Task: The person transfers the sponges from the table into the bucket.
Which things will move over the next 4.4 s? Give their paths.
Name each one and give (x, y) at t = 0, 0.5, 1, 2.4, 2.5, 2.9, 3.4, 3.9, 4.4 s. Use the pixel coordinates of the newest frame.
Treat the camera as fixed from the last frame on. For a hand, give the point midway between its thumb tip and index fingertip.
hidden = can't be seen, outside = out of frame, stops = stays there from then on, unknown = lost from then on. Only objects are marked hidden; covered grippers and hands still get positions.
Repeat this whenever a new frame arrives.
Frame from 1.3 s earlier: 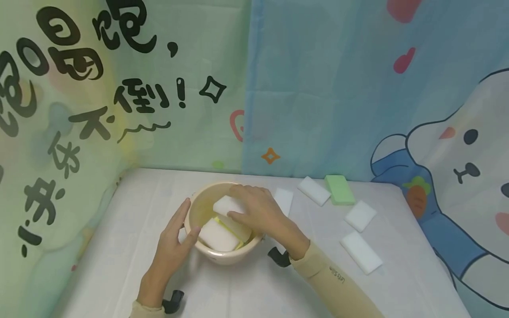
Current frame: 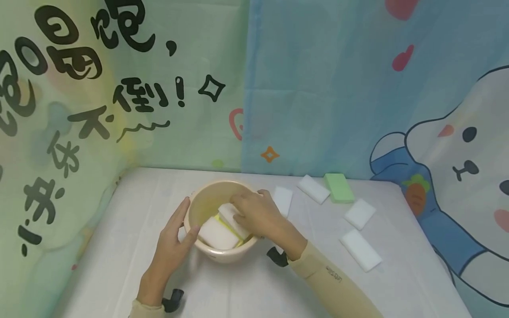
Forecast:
white rectangular sponge: (282, 201) (282, 201) hidden (280, 198) (280, 198) (277, 195) (277, 190) (273, 188) (241, 197)
right hand: (252, 206) (260, 196) (275, 184) (294, 192) (295, 193) (294, 192) (294, 190) (291, 189) (261, 198)

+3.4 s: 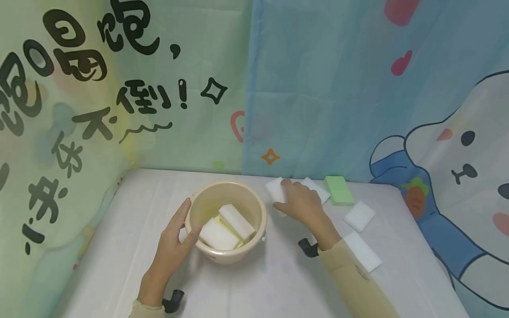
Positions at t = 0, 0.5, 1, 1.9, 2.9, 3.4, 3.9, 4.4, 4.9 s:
white rectangular sponge: (278, 192) (274, 190) (242, 197) (213, 222) (219, 234) stops
right hand: (295, 192) (292, 191) (262, 199) (234, 220) (252, 212) (291, 209) (330, 216) (358, 231) (365, 238)

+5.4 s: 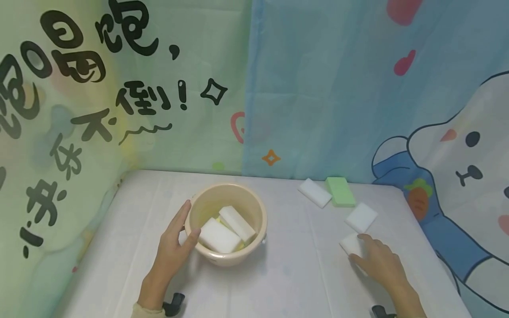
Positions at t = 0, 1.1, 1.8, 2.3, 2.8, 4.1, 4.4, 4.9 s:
white rectangular sponge: (357, 250) (330, 229) (292, 210) (257, 205) (226, 214) (218, 233) stops
right hand: (365, 240) (338, 222) (307, 205) (277, 202) (246, 211) (258, 201) (281, 193) (319, 184)

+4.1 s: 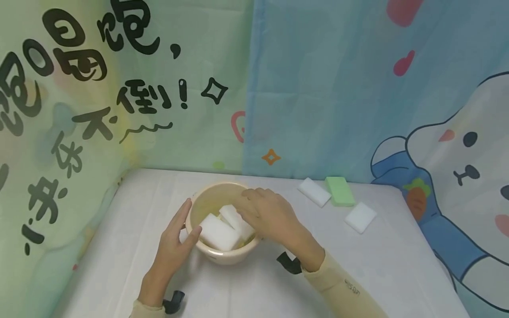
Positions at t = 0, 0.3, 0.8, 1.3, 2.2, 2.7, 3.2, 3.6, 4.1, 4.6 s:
green sponge: (340, 191) (340, 191) (340, 191) (337, 188) (337, 189) (338, 186) (319, 182) (296, 184) (259, 192) (235, 201)
right hand: (259, 200) (281, 192) (319, 183) (348, 181) (351, 190) (354, 187) (336, 184) (316, 187) (282, 195) (260, 204)

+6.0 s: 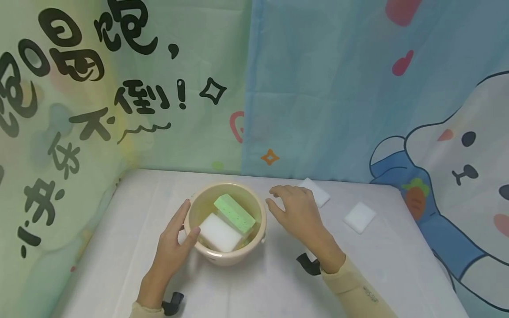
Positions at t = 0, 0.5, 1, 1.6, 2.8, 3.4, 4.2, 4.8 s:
white rectangular sponge: (315, 192) (315, 192) (315, 192) (312, 191) (312, 189) (298, 192) (248, 200) (236, 204)
right hand: (285, 195) (305, 192) (320, 188) (328, 184) (327, 187) (315, 192) (269, 198) (255, 198)

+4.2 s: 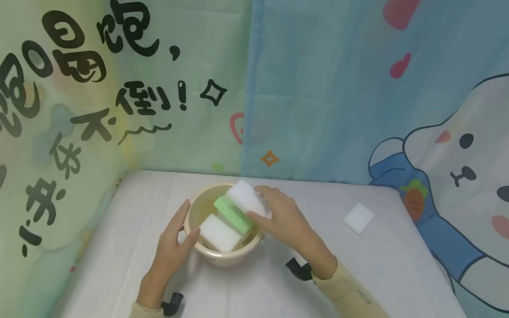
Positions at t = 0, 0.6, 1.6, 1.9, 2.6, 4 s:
white rectangular sponge: (247, 200) (236, 205) stops
right hand: (268, 198) (255, 198) (308, 196) (328, 200) (361, 205) (364, 204)

